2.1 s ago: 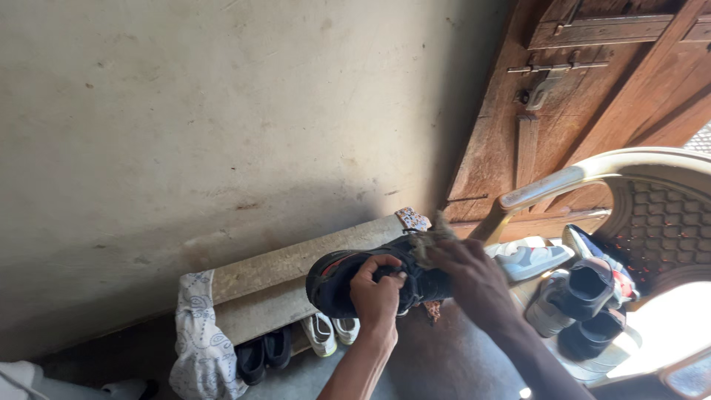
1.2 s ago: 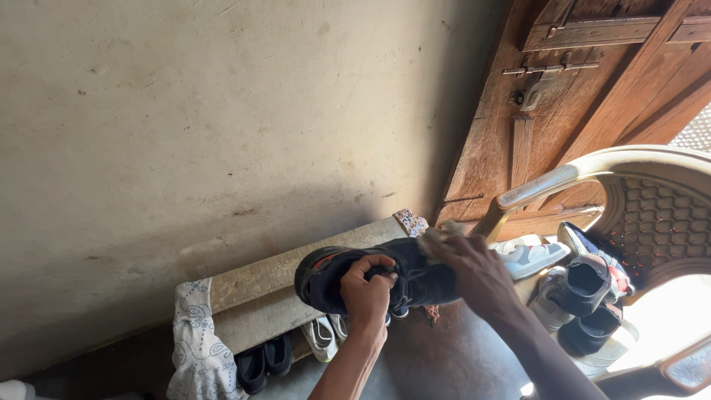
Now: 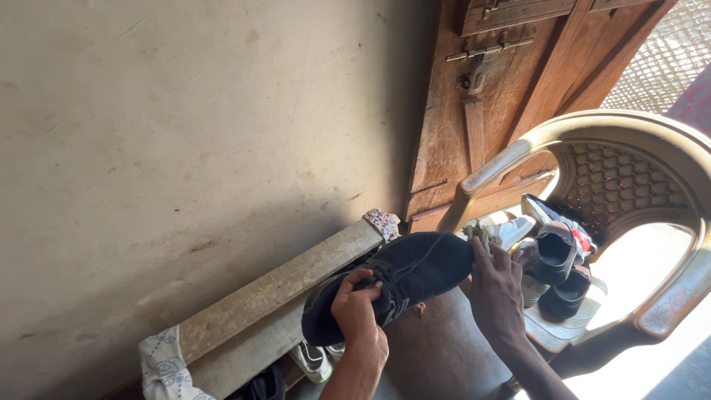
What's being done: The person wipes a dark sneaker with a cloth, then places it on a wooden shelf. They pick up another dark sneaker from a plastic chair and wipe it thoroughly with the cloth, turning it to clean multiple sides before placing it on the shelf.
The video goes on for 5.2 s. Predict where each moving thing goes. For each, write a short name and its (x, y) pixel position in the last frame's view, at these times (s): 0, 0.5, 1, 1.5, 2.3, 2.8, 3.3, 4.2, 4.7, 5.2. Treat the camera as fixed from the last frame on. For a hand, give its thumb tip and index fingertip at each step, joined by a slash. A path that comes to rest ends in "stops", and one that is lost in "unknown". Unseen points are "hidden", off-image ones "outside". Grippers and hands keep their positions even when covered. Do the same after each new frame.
dark navy sneaker: (389, 282) (445, 266) (471, 273) (459, 287) (440, 308) (414, 345) (370, 370) (312, 368) (293, 345) (282, 335)
crumpled grey cloth: (480, 237) (503, 252) (495, 295) (539, 335) (547, 335) (547, 335) hidden hidden hidden hidden
left hand: (379, 285)/(371, 271) (433, 275)/(420, 263) (452, 279)/(439, 272) (443, 294)/(431, 289) (427, 322)/(417, 319) (409, 356)/(400, 351) (377, 390)/(365, 387) (317, 397)/(303, 389) (295, 371)/(284, 362) (282, 358)/(271, 348)
right hand: (474, 269)/(476, 237) (493, 282)/(496, 256) (501, 325)/(492, 307) (538, 336)/(548, 318) (498, 330)/(501, 323) (427, 390)/(434, 357) (396, 397)/(390, 375) (337, 379)/(328, 360) (316, 356)/(309, 341) (302, 343)/(295, 332)

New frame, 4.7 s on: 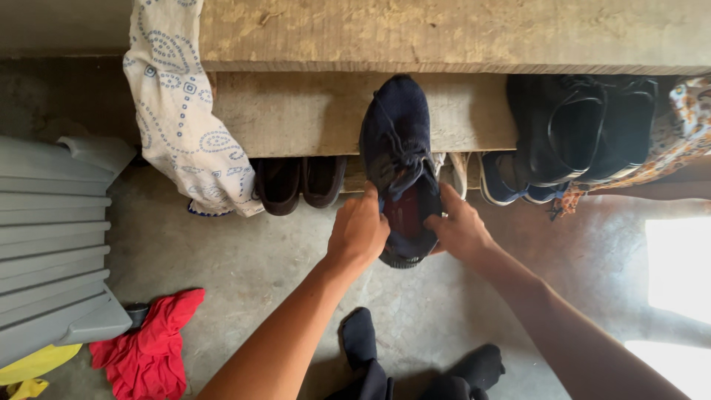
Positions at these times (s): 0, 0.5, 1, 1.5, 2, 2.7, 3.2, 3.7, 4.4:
dark navy sneaker: (400, 169) (392, 135) (388, 110) (391, 103) (387, 102) (393, 101) (388, 98) (387, 95) (383, 89)
left hand: (378, 217)/(366, 183) (369, 175)/(360, 143) (365, 139)/(360, 118) (370, 123)/(365, 97) (390, 123)/(368, 127) (388, 126)/(375, 126) (382, 125)/(354, 107) (378, 151)/(386, 126) (379, 186)/(393, 132)
right hand: (428, 221)/(430, 185) (419, 179)/(417, 150) (412, 140)/(411, 114) (415, 123)/(415, 92) (398, 129)/(407, 130) (410, 127)/(408, 125) (402, 121)/(425, 99) (399, 158)/(397, 130) (407, 172)/(397, 123)

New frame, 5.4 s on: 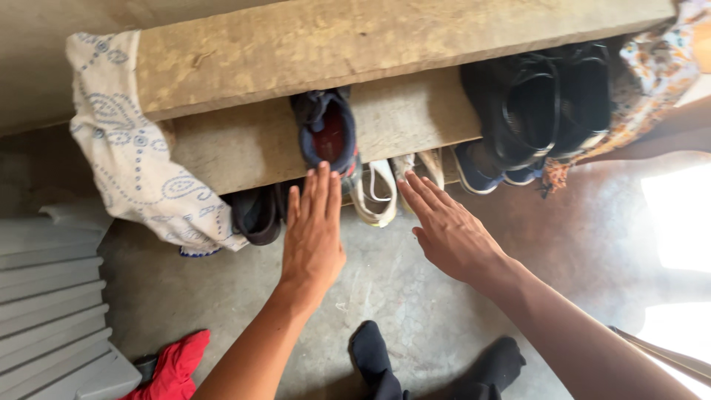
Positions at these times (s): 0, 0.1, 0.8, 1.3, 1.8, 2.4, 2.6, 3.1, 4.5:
left hand: (324, 230)/(332, 172) (336, 235)/(341, 177) (601, 284)/(657, 216) outside unknown
right hand: (416, 232)/(403, 179) (443, 237)/(436, 185) outside outside unknown

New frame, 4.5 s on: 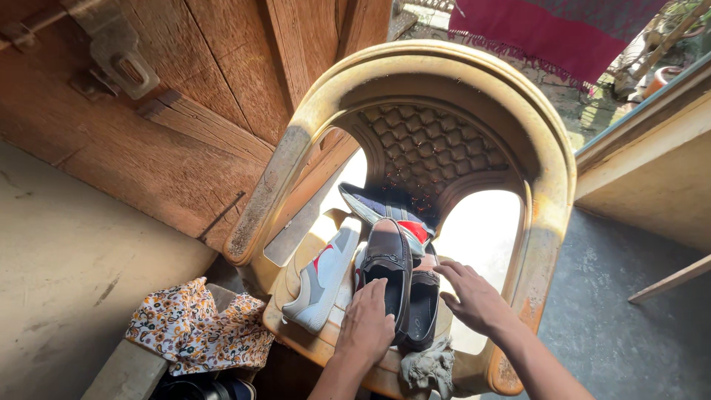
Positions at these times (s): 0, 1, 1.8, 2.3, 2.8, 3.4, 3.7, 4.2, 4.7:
dark navy sneaker: (386, 213) (386, 213) (386, 213) (368, 214) (370, 211) (390, 220) (411, 227) (400, 259) (400, 266)
left hand: (391, 317)/(381, 278) (412, 277)/(418, 257) (411, 241)/(417, 224) (404, 238)/(403, 225) (401, 229)/(397, 217) (409, 238)/(402, 220) (426, 255)/(418, 236) (416, 287)/(402, 263) (423, 294)/(413, 281)
right hand: (442, 297)/(436, 268) (449, 307)/(444, 281) (448, 304)/(455, 305) (449, 299)/(457, 298) (451, 300)/(456, 298) (451, 301)/(454, 296) (451, 303)/(454, 298) (452, 301)/(456, 296) (455, 302)/(461, 299)

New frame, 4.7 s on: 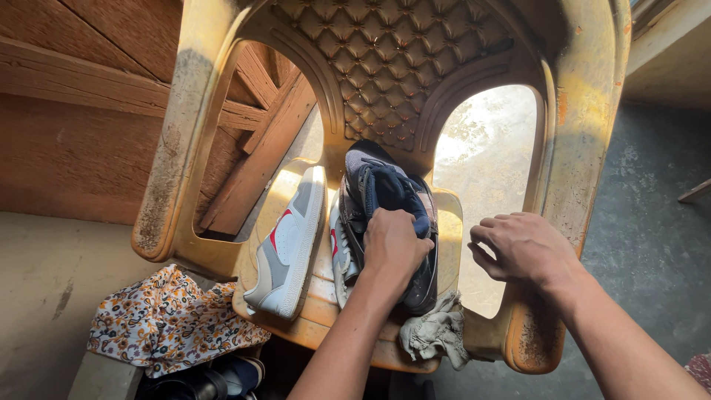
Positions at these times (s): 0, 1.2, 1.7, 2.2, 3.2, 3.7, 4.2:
dark navy sneaker: (387, 217) (378, 219) (375, 216) (373, 212) (354, 223) (343, 257) (181, 382)
crumpled grey cloth: (435, 332) (435, 332) (435, 332) (436, 318) (431, 257) (397, 270) (387, 279)
left hand: (429, 244)/(415, 227) (409, 301)/(401, 292) (411, 295)/(400, 287) (413, 297)/(401, 284) (385, 303)/(388, 296) (364, 333)/(365, 326) (293, 351)/(289, 342)
right hand: (475, 249)/(482, 242) (481, 249)/(481, 242) (427, 294)/(450, 288) (427, 334)/(437, 311) (439, 277)/(453, 230) (356, 287)/(407, 236) (354, 291)/(377, 250)

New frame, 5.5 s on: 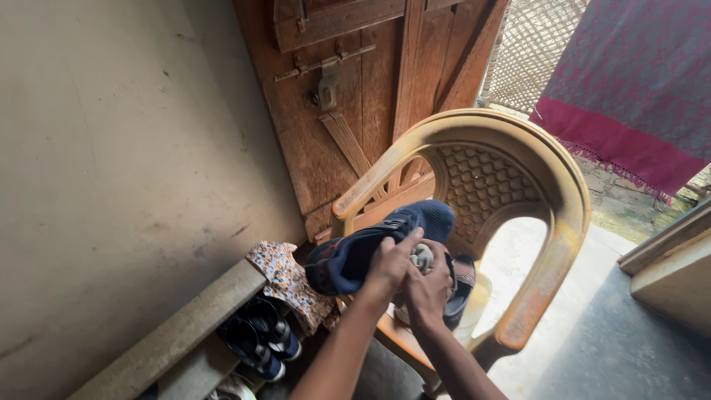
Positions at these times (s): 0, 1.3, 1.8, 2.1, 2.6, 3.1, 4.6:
dark navy sneaker: (380, 247) (254, 360) (182, 391) (176, 398) (201, 373) (193, 383) outside
crumpled grey cloth: (422, 258) (212, 369) (143, 394) (201, 362) (151, 390) (150, 396) (179, 377)
left hand: (419, 226)/(409, 246) (241, 336)/(262, 333) (177, 365)/(196, 370) (191, 383)/(192, 380) (201, 354)/(206, 366) (190, 364)/(197, 377) (157, 381)/outside
right hand: (405, 255)/(418, 245) (272, 395)/(236, 349) outside/(192, 359) (269, 365)/(235, 333) outside/(184, 369) outside/(180, 393) (252, 389)/(213, 364)

